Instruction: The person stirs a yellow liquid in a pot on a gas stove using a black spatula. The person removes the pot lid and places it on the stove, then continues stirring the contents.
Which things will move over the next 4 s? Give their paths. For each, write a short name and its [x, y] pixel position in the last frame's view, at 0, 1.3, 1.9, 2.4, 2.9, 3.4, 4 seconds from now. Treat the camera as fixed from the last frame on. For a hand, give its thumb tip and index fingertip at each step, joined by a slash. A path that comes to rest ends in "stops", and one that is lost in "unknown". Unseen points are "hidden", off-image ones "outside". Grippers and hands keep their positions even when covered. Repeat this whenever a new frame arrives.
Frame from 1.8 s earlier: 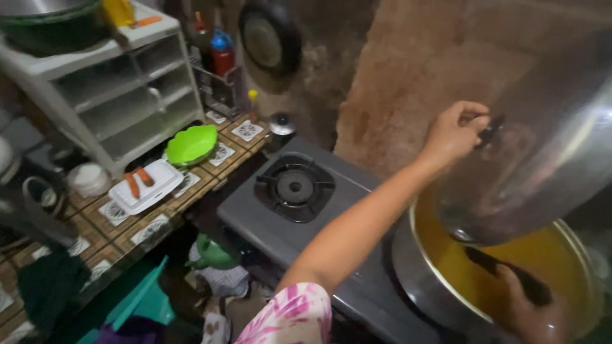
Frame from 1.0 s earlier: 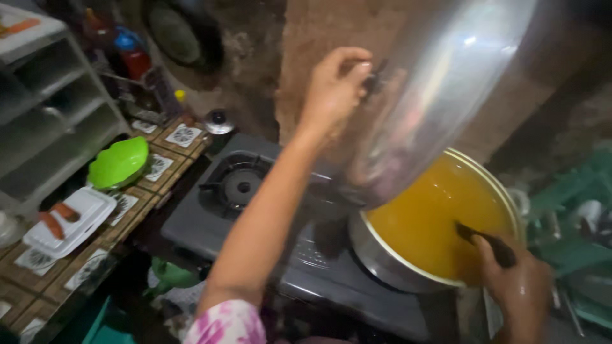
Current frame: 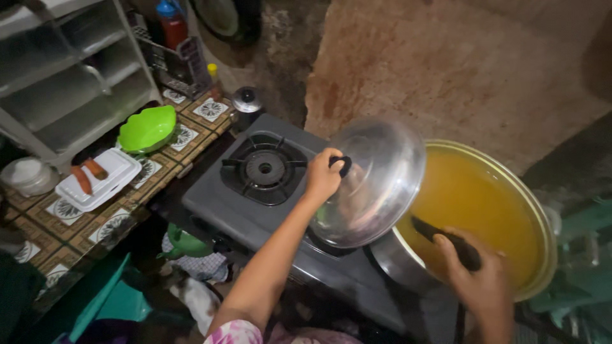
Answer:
metal pot lid with black knob: [367, 183] [348, 191] [355, 193] [342, 189] stops
black spatula: [439, 235] [470, 231] [513, 251] [498, 268] [480, 250] [523, 247] [553, 296]
left hand: [341, 163]/[337, 155] [344, 172]/[336, 161] [361, 175]/[355, 159] [442, 247]/[446, 224] [447, 245]/[455, 225] [459, 250]/[470, 228] [472, 273]/[485, 255]
right hand: [439, 238]/[448, 228] [468, 234]/[476, 227] [506, 248]/[516, 245] [492, 267]/[501, 259] [473, 250]/[481, 241] [520, 246]/[529, 242] [543, 293]/[557, 288]

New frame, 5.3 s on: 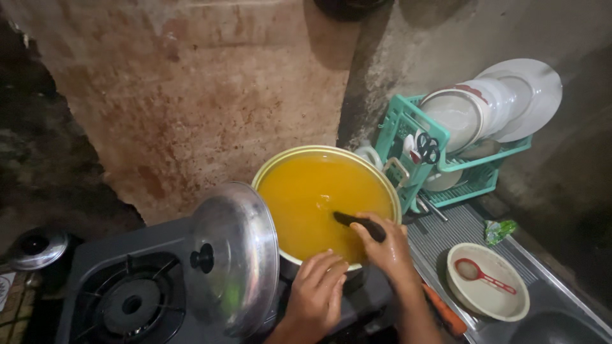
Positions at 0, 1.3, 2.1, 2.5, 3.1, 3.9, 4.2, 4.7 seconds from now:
black spatula: [358, 223] [337, 251] [351, 212] [386, 226] [361, 251] [350, 222] [372, 224] [369, 255]
left hand: [341, 279]/[345, 264] [333, 290]/[335, 278] [328, 281]/[330, 267] [333, 287]/[334, 273] [327, 291]/[330, 277] [322, 283]/[323, 267] [325, 286]/[323, 259] [312, 318]/[314, 293]
right hand: [355, 225]/[360, 215] [336, 252]/[337, 245] [348, 214]/[353, 209] [380, 227]/[388, 221] [360, 251]/[363, 248] [345, 227]/[351, 217] [367, 231]/[374, 220] [362, 261]/[371, 248]

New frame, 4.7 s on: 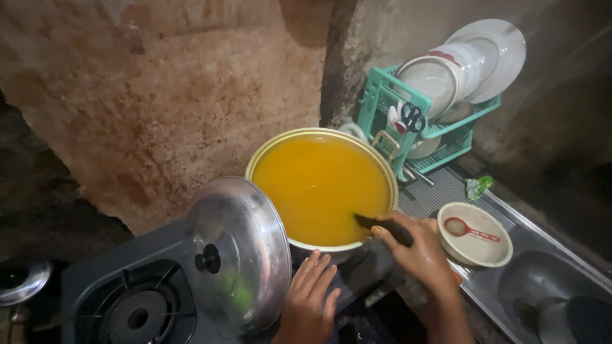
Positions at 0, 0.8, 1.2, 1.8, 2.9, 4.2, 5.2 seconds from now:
black spatula: [381, 225] [345, 213] [363, 187] [416, 183] [366, 205] [396, 213] [377, 184]
left hand: [335, 293]/[333, 270] [341, 281]/[342, 269] [370, 269]/[372, 257] [377, 264]/[375, 251] [373, 264]/[372, 251] [368, 257]/[360, 238] [360, 260]/[344, 236]
right hand: [376, 232]/[381, 218] [345, 218]/[348, 207] [361, 194]/[365, 181] [412, 186]/[415, 178] [365, 212]/[366, 199] [394, 221]/[394, 206] [375, 189]/[377, 179]

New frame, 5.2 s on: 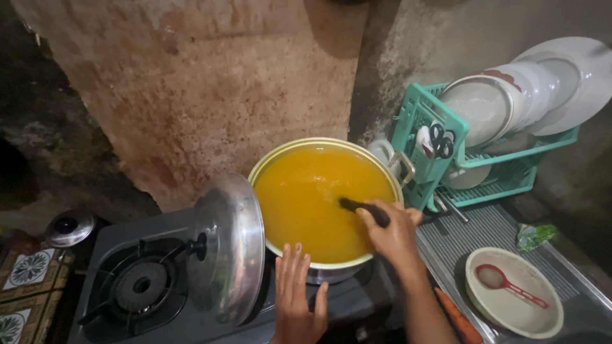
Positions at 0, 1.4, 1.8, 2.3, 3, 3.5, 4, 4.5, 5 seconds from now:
black spatula: [363, 208] [336, 231] [349, 208] [393, 221] [351, 246] [334, 224] [381, 212] [401, 231] [359, 249]
left hand: [322, 285]/[305, 255] [323, 292]/[300, 261] [316, 288]/[293, 257] [332, 291]/[307, 258] [326, 292]/[302, 261] [319, 285]/[292, 254] [330, 286]/[305, 255] [336, 289]/[311, 257] [332, 288]/[305, 257]
right hand: [360, 213]/[366, 204] [334, 235]/[338, 224] [345, 212]/[351, 204] [386, 225]/[394, 217] [346, 253]/[350, 237] [329, 232]/[335, 220] [378, 218]/[383, 208] [397, 237]/[402, 227] [359, 255]/[360, 242]

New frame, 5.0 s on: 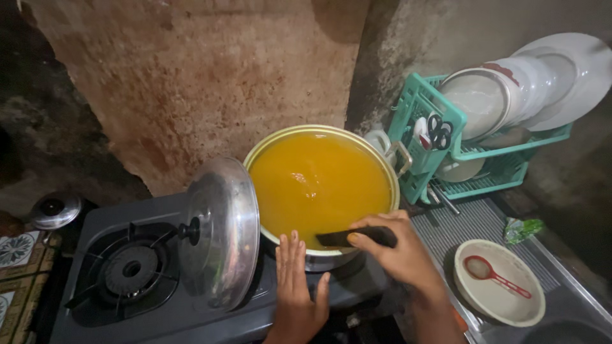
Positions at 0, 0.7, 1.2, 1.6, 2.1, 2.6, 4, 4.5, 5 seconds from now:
black spatula: [354, 236] [342, 197] [394, 202] [389, 222] [337, 234] [347, 207] [335, 234] [330, 203] [386, 203]
left hand: [325, 275]/[300, 243] [316, 269]/[290, 239] [327, 273]/[302, 241] [327, 277]/[303, 244] [322, 277]/[297, 246] [315, 275]/[288, 244] [321, 276]/[297, 244] [311, 273]/[284, 240] [324, 277]/[298, 243]
right hand: [354, 242]/[354, 229] [340, 204]/[346, 192] [391, 210]/[397, 200] [383, 227]/[390, 212] [334, 245]/[337, 229] [343, 214]/[348, 203] [331, 244]/[334, 229] [326, 211]/[332, 201] [383, 209]/[389, 200]

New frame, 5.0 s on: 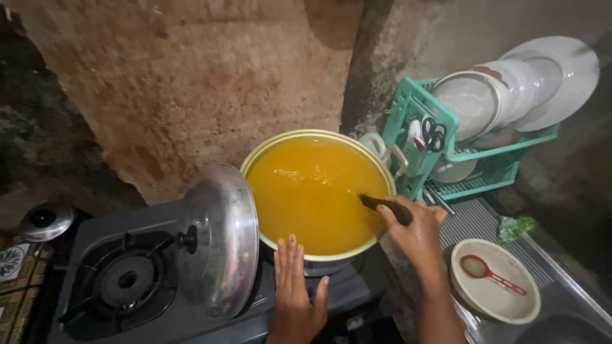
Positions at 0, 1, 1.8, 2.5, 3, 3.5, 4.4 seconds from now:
black spatula: [383, 204] [340, 234] [368, 200] [382, 233] [335, 241] [337, 209] [374, 234]
left hand: [324, 279]/[298, 247] [323, 279]/[297, 248] [324, 276]/[298, 243] [333, 283]/[310, 250] [326, 285]/[301, 252] [314, 285]/[286, 253] [331, 284]/[306, 252]
right hand: [381, 210]/[386, 202] [339, 240]/[340, 228] [366, 206]/[372, 196] [378, 241]/[384, 228] [333, 250]/[335, 236] [333, 216]/[339, 204] [369, 242]/[376, 226]

